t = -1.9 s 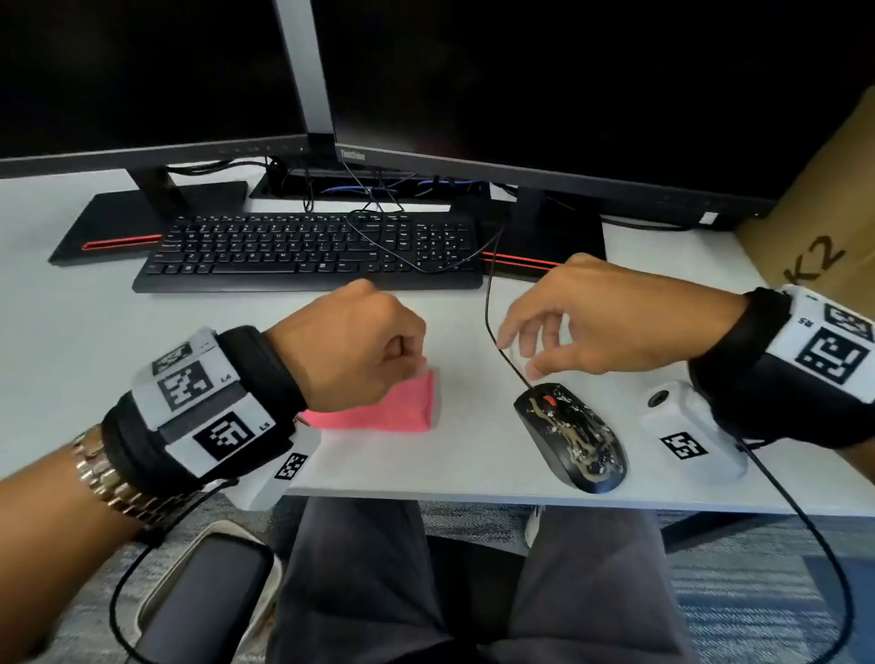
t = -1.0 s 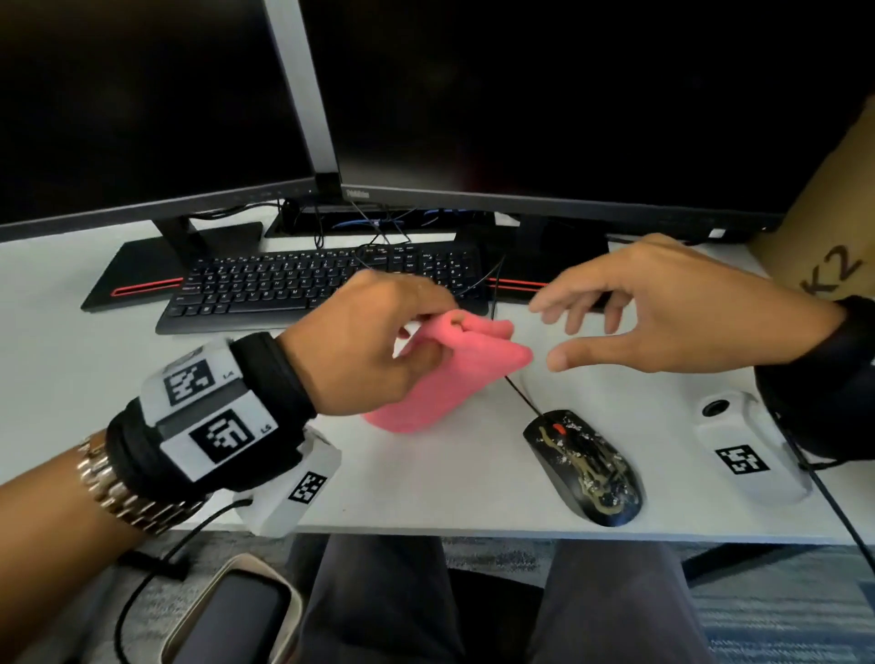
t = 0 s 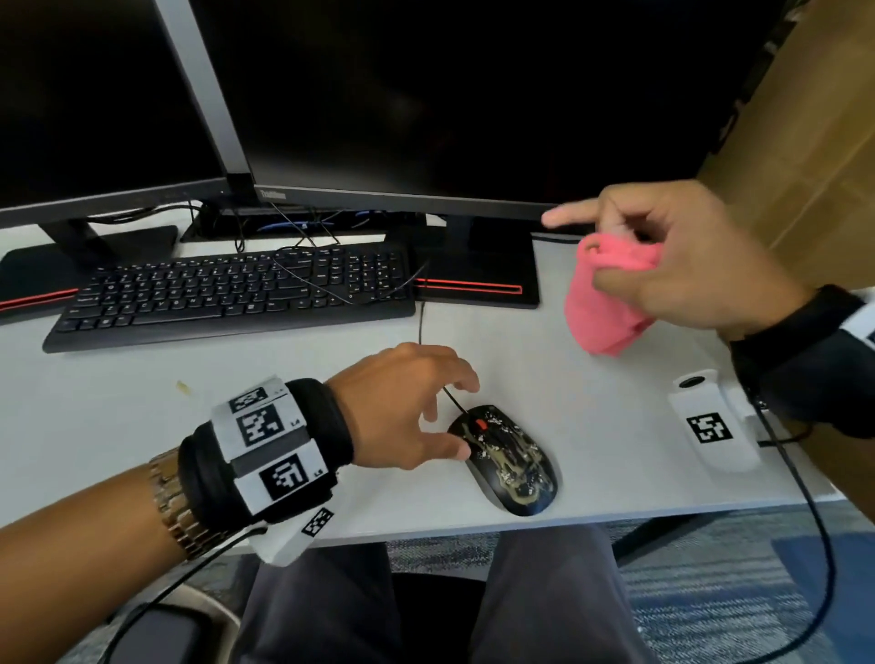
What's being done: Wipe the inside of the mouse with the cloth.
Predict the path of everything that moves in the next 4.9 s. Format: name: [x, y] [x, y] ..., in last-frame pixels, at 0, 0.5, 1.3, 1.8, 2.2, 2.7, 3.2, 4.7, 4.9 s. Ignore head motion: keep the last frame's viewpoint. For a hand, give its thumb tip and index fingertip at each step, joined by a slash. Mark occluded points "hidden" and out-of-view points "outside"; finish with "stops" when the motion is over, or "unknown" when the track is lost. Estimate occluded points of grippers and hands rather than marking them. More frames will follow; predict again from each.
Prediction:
pink cloth: [606, 296] [543, 353] [509, 373] [508, 367] [499, 367] [487, 361] [487, 359] [482, 358] [480, 355]
black wired mouse with yellowish smears: [505, 459] [503, 459] [435, 401] [441, 400] [432, 398] stops
left hand: [472, 444]/[480, 389] [441, 384]/[449, 389] [397, 324]/[399, 321] [481, 461]/[438, 331] [450, 457]/[429, 320] [447, 440]/[426, 315] [447, 440]/[424, 320] stops
right hand: [590, 275]/[625, 267] [507, 359]/[543, 343] [477, 359]/[482, 359] [468, 344]/[458, 332] [464, 345]/[440, 334] [448, 339]/[427, 336] [451, 340]/[428, 337] [443, 350]/[420, 348] [445, 356]/[423, 358]

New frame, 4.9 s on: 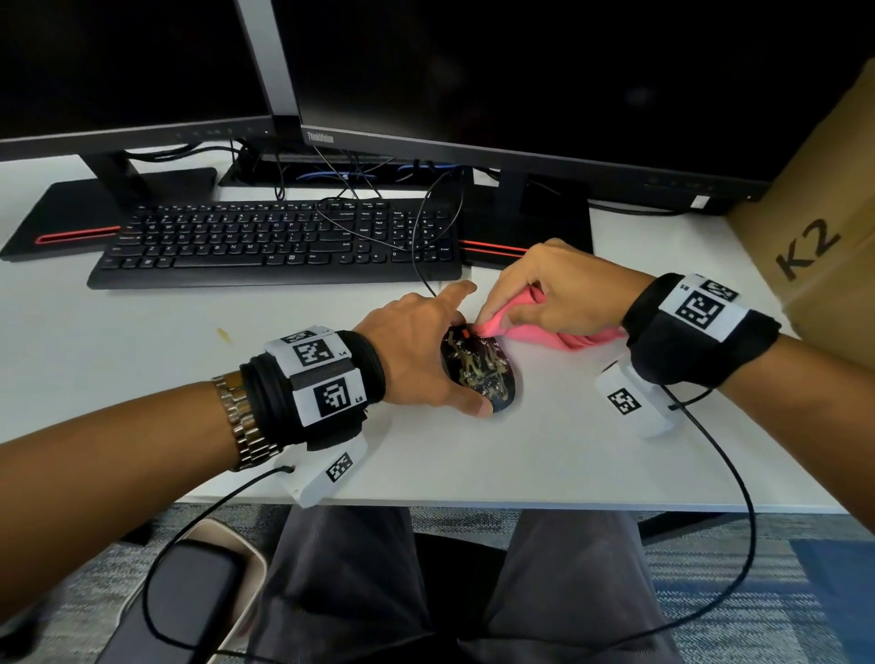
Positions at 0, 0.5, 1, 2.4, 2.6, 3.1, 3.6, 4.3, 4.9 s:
right hand: [494, 325]/[471, 325] [499, 309]/[472, 317] [494, 311]/[467, 321] [522, 325]/[494, 334] [512, 324]/[486, 330] [503, 323]/[475, 332] [501, 323]/[474, 332] [503, 330]/[475, 330] [507, 338]/[481, 344]

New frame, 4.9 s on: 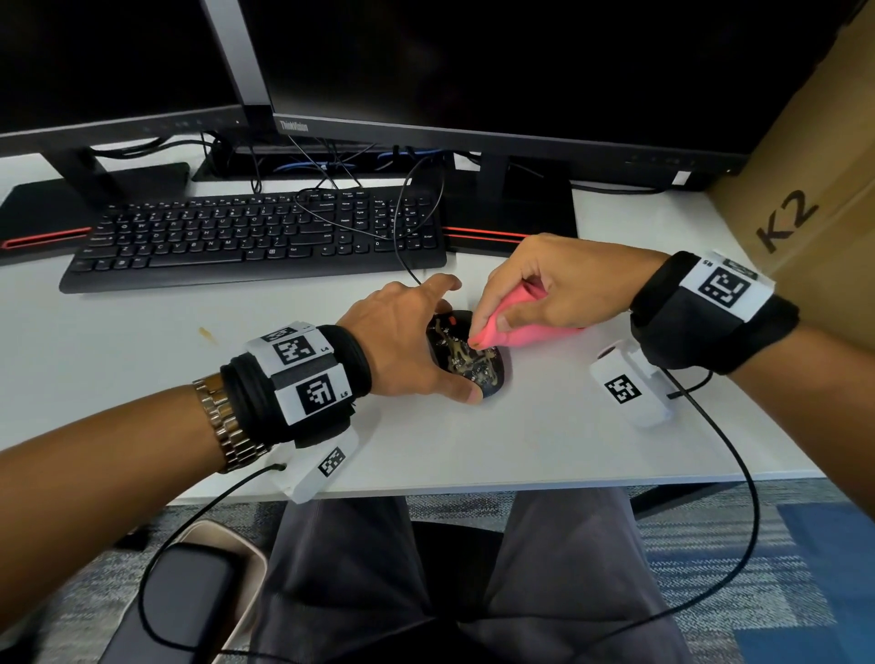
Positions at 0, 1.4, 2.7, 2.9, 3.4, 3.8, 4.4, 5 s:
pink cloth: [521, 319] [538, 326] [548, 338] [547, 322] [539, 334] [530, 333] [527, 348] [536, 337]
right hand: [494, 323]/[468, 330] [513, 325]/[489, 333] [523, 343]/[499, 353] [523, 314]/[499, 322] [512, 327]/[490, 337] [502, 334]/[481, 341] [500, 354]/[479, 360] [510, 343]/[487, 350]

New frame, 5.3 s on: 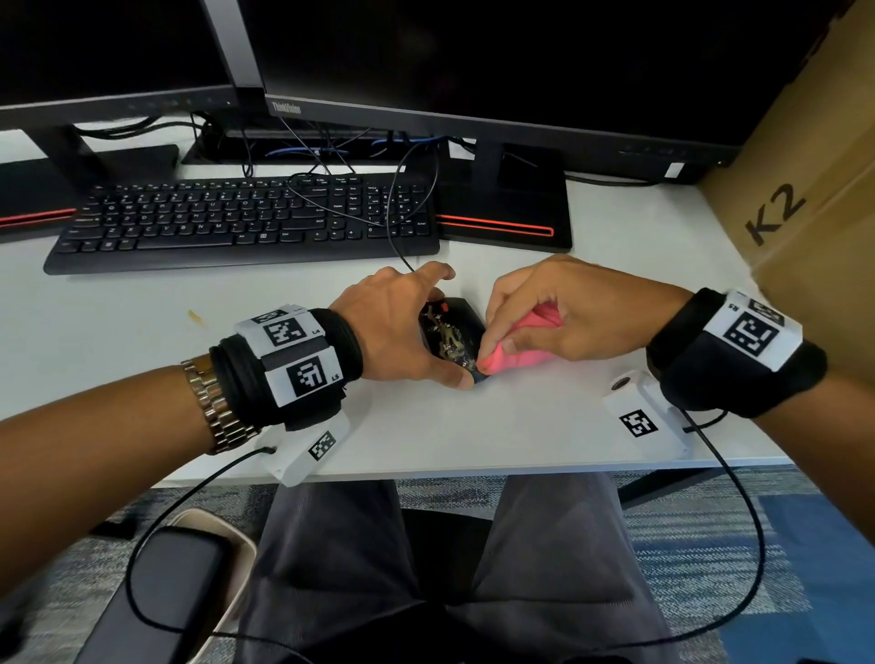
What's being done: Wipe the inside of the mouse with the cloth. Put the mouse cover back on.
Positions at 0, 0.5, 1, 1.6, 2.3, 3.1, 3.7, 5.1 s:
pink cloth: [529, 340] [536, 348] [521, 321] [525, 315] [529, 332] [521, 343] [535, 348] [358, 244]
left hand: [476, 385]/[451, 275] [474, 383]/[452, 274] [474, 381]/[452, 274] [475, 382]/[452, 275] [475, 382]/[452, 275] [475, 383]/[453, 273] [474, 381]/[454, 271] [383, 181]/[394, 156]
right hand: [501, 351]/[480, 358] [507, 362]/[485, 368] [494, 317]/[473, 322] [498, 311]/[475, 312] [505, 341]/[483, 343] [495, 354]/[477, 362] [507, 360]/[487, 369] [397, 168]/[386, 140]

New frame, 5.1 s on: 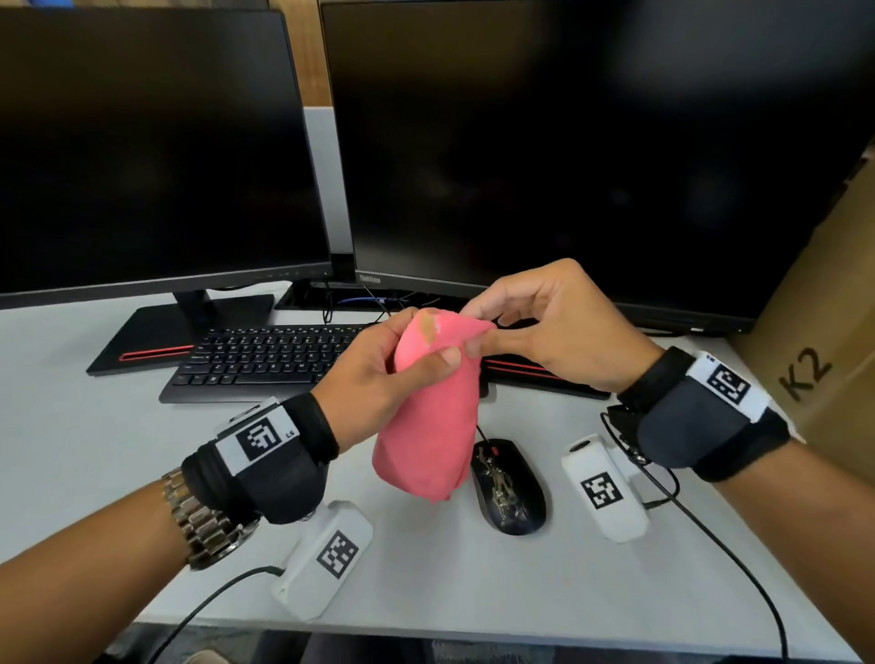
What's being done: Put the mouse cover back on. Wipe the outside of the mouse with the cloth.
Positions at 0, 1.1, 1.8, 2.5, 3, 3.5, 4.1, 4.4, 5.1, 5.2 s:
pink cloth: [432, 404] [416, 438] [455, 353] [481, 362] [438, 412] [447, 437] [447, 433] [456, 427] [459, 445] [460, 444]
left hand: [459, 360]/[463, 335] [457, 435]/[462, 418] [463, 325]/[473, 301] [477, 359]/[496, 351] [443, 417]/[428, 416] [472, 461]/[440, 454] [449, 436]/[463, 438] [456, 425]/[471, 423] [465, 453]/[464, 457] [473, 453]/[465, 454]
right hand: [467, 346]/[459, 326] [522, 501]/[489, 415] [473, 416]/[467, 373] [509, 398]/[490, 356] [524, 458]/[519, 426] [527, 492]/[512, 437] [529, 523]/[505, 443] [529, 526]/[503, 443] stops

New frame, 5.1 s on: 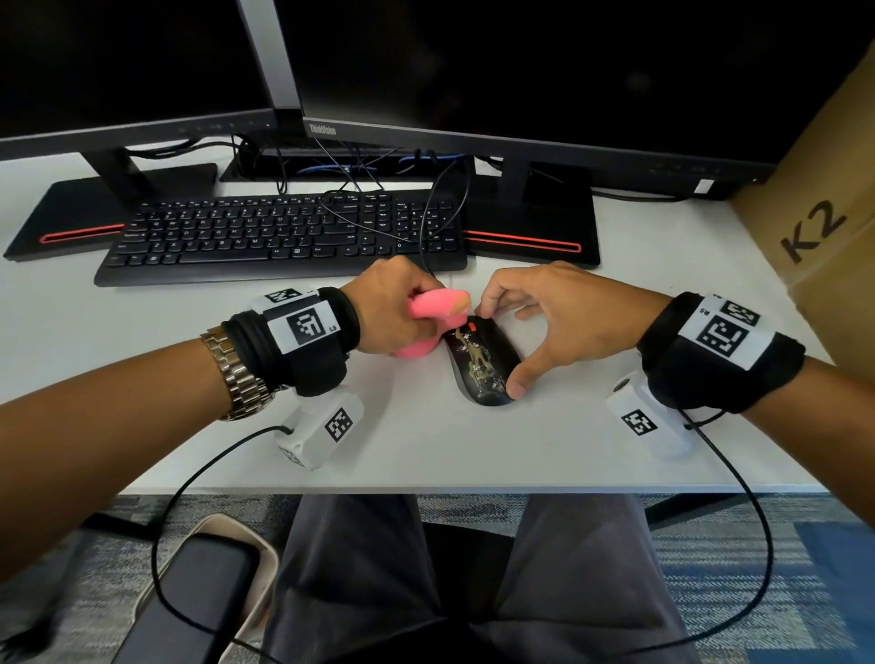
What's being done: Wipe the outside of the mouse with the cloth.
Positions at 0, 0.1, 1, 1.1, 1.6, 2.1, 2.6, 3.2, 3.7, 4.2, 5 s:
left hand: [440, 325]/[440, 330] [448, 325]/[441, 327] [442, 320]/[435, 324] [442, 315]/[434, 319] [446, 320]/[439, 323] [447, 322]/[444, 322] [445, 328]/[444, 330] [444, 326]/[441, 330] [448, 331]/[439, 334] [452, 335]/[432, 340] [432, 314]/[420, 315]
right hand: [507, 394]/[482, 319] [507, 396]/[482, 320] [505, 395]/[488, 324] [506, 396]/[488, 325] [505, 394]/[487, 325] [500, 392]/[487, 324] [501, 390]/[488, 324] [500, 392]/[490, 327] [501, 392]/[491, 327] [502, 393]/[494, 329] [499, 393]/[497, 331]

